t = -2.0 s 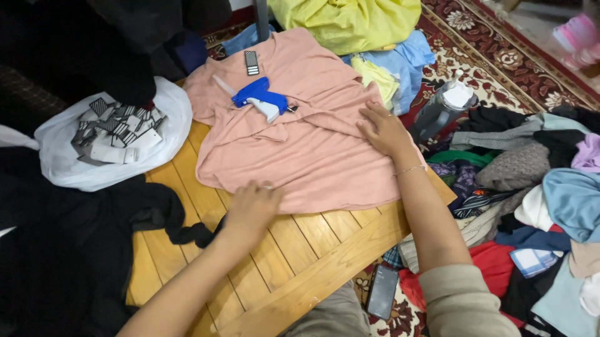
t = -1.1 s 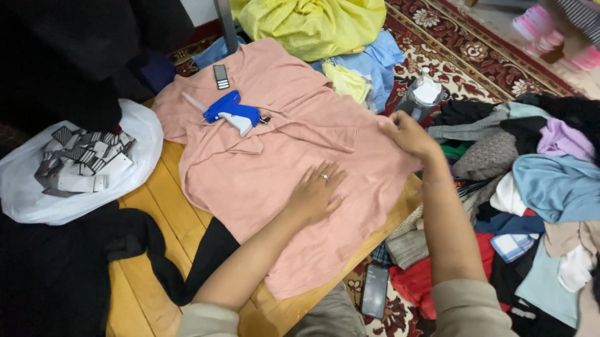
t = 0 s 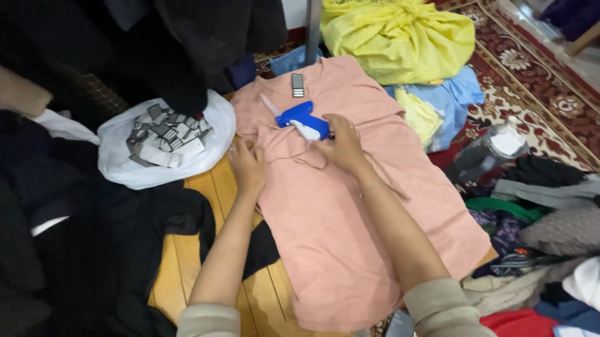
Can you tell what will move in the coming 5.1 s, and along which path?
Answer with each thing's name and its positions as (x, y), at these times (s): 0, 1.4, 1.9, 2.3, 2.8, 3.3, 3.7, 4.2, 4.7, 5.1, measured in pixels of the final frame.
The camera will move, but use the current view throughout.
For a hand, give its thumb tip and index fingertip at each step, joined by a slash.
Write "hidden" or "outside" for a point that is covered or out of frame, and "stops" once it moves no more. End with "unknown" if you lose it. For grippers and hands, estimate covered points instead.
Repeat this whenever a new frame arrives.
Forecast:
blue and white tagging gun: (303, 120) (236, 187) (237, 190) (238, 184) stops
left hand: (255, 147)/(249, 143) (172, 212)/(174, 181) (227, 213)/(223, 197) (224, 213)/(223, 207) (220, 212)/(220, 209) (221, 211)/(218, 207) (219, 209)/(218, 209) (221, 209)/(219, 209) (222, 209)/(220, 208) (221, 212)/(219, 203)
right hand: (312, 143)/(322, 116) (255, 205)/(247, 189) (259, 183)/(236, 178) (223, 217)/(224, 207) (218, 213)/(219, 206) (224, 208)/(223, 207) stops

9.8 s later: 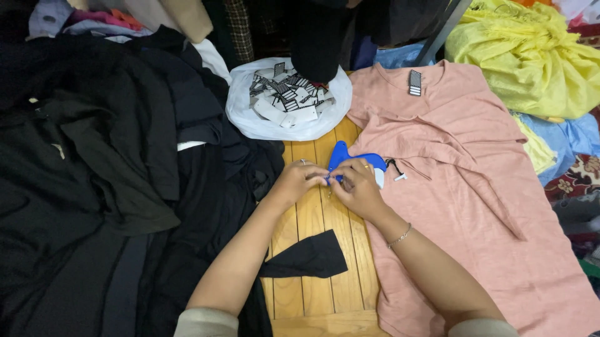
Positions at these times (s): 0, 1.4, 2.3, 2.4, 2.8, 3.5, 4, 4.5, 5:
left hand: (328, 181)/(329, 175) (327, 178)/(328, 178) (327, 183)/(327, 176) (327, 182)/(328, 177) (327, 183)/(327, 174) (325, 181)/(327, 166) (322, 179)/(328, 166) (323, 179)/(329, 164) (322, 182)/(329, 159)

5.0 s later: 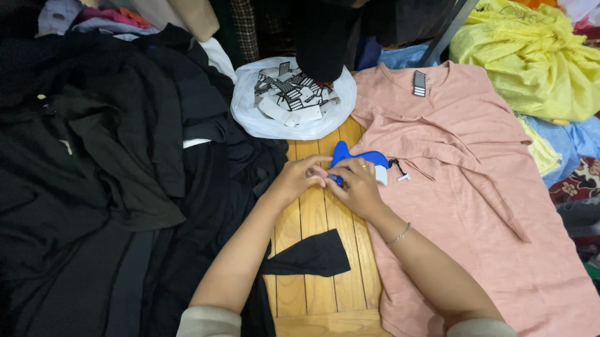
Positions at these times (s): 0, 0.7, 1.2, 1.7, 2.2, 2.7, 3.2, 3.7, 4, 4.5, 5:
left hand: (326, 182)/(333, 159) (326, 182)/(331, 152) (322, 179)/(330, 151) (324, 176)/(333, 149) (325, 174)/(334, 153) (325, 174)/(330, 154) (323, 173)/(329, 156) (325, 174)/(330, 153) (323, 175)/(329, 150) (324, 179)/(332, 152) (324, 178)/(328, 147)

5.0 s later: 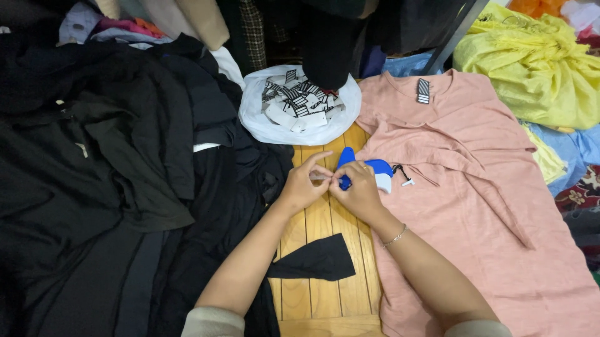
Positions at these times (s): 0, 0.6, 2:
right hand: (334, 180)/(337, 180) (336, 178)/(338, 179) (326, 184)/(335, 165)

